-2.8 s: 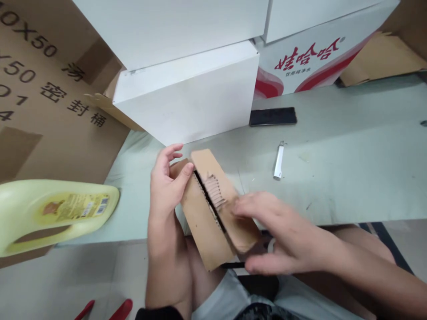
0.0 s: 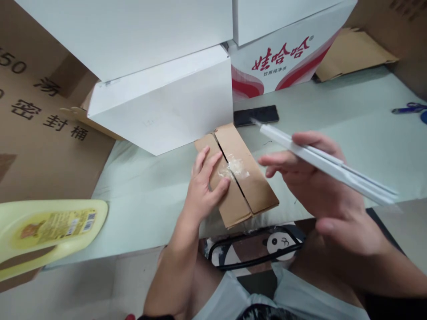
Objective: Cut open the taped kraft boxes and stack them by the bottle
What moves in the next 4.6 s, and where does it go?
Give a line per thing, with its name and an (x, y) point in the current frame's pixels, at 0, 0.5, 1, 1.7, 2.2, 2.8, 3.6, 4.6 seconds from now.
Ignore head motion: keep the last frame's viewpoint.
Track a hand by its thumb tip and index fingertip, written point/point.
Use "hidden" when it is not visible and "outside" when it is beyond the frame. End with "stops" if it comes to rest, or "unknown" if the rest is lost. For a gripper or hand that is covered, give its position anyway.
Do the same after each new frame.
white utility knife: (324, 164) (273, 187) (273, 192) (283, 215) (271, 174) (266, 156) (269, 160) (269, 160)
left hand: (230, 178)/(223, 155) (235, 181)/(229, 157) (235, 179)/(228, 157) (234, 179)/(224, 156) (234, 179)/(225, 157) (233, 180)/(224, 157) (231, 180)/(231, 159) (231, 180)/(230, 159)
right hand: (303, 213)/(278, 152) (257, 184)/(249, 181) (259, 186)/(251, 185) (264, 199)/(261, 211) unknown

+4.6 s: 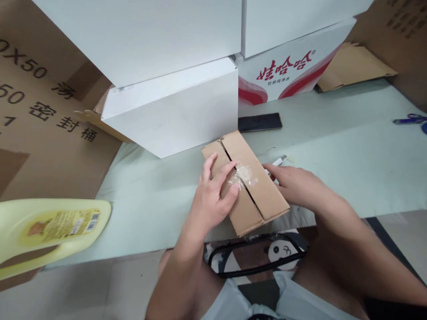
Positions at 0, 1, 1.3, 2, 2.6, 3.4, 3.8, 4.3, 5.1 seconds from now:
white utility knife: (274, 166) (274, 166) (274, 166) (274, 166) (274, 166) (274, 166) (274, 166) (274, 166) (278, 155)
right hand: (264, 182)/(259, 168) (264, 175)/(255, 169) (258, 173)/(252, 156) (266, 189)/(249, 164) (260, 190)/(248, 164) (260, 194)/(245, 165) (257, 216)/(242, 175) (256, 212)/(247, 178) (277, 160)/(275, 163)

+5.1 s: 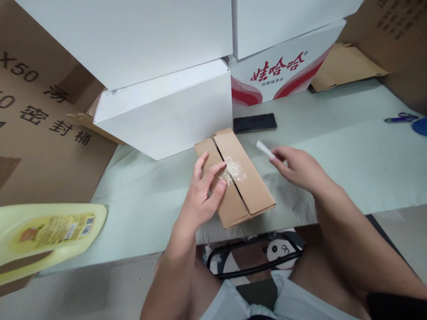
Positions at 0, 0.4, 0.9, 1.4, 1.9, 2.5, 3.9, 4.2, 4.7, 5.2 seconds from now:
small taped kraft box: (234, 178) (236, 177) (236, 178) (242, 181) stops
white utility knife: (272, 156) (289, 148) (318, 147) (289, 195) (281, 204) (283, 206) stops
left hand: (224, 181)/(225, 166) (228, 183)/(227, 165) (228, 182)/(227, 165) (241, 186)/(233, 166) (241, 187)/(233, 166) (241, 186)/(233, 166) stops
right hand: (271, 160)/(270, 163) (282, 159)/(276, 155) (284, 152)/(297, 154) (263, 184)/(258, 184) (262, 189)/(255, 188) (263, 191)/(261, 194) (266, 192)/(263, 191) stops

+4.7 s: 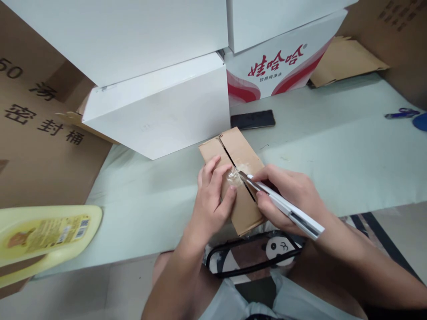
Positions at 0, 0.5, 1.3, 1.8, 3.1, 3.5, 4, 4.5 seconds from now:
white utility knife: (284, 206) (284, 206) (285, 206) (282, 207) (292, 201) (281, 200) (272, 197) (279, 195)
right hand: (262, 191)/(258, 190) (262, 191)/(258, 190) (262, 191)/(258, 190) (261, 191)/(255, 190) (268, 186)/(266, 188) (260, 186)/(256, 187) (254, 185)/(250, 185) (255, 182)/(254, 180)

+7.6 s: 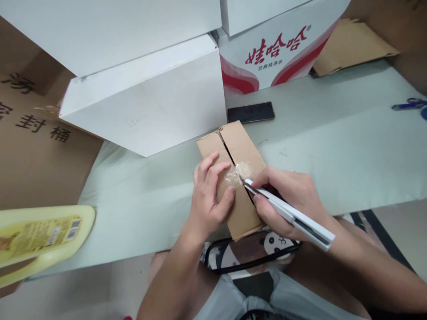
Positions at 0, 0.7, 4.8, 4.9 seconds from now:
small taped kraft box: (236, 179) (235, 178) (207, 158) (207, 159)
white utility knife: (289, 213) (290, 214) (260, 183) (260, 183)
left hand: (235, 188)/(231, 166) (235, 187)/(230, 165) (177, 194)/(171, 185) (193, 198)/(181, 182)
right hand: (259, 193)/(259, 196) (259, 195)/(259, 196) (254, 159)/(265, 158) (252, 161)/(263, 159)

